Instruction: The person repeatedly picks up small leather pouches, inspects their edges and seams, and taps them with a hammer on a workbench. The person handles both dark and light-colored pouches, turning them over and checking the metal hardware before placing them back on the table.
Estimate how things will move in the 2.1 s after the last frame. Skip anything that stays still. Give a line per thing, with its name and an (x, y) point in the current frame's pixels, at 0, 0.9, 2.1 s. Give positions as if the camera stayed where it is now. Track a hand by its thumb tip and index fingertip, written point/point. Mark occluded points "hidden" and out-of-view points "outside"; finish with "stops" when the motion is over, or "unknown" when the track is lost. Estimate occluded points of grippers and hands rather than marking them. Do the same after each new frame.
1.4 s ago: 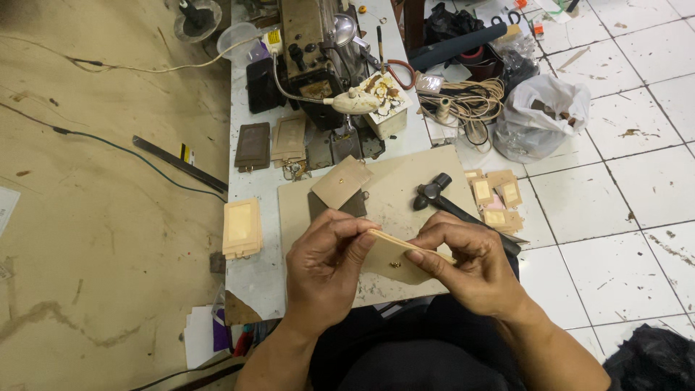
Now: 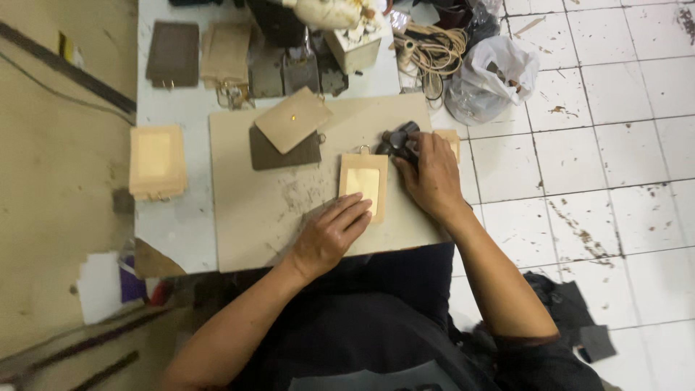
black hammer: (413, 157) (409, 173) (427, 217)
left hand: (364, 221)/(368, 216) (357, 214)/(355, 183) (376, 199)/(377, 164)
right hand: (398, 161)/(412, 138) (393, 165)/(388, 168) (422, 216)/(421, 194)

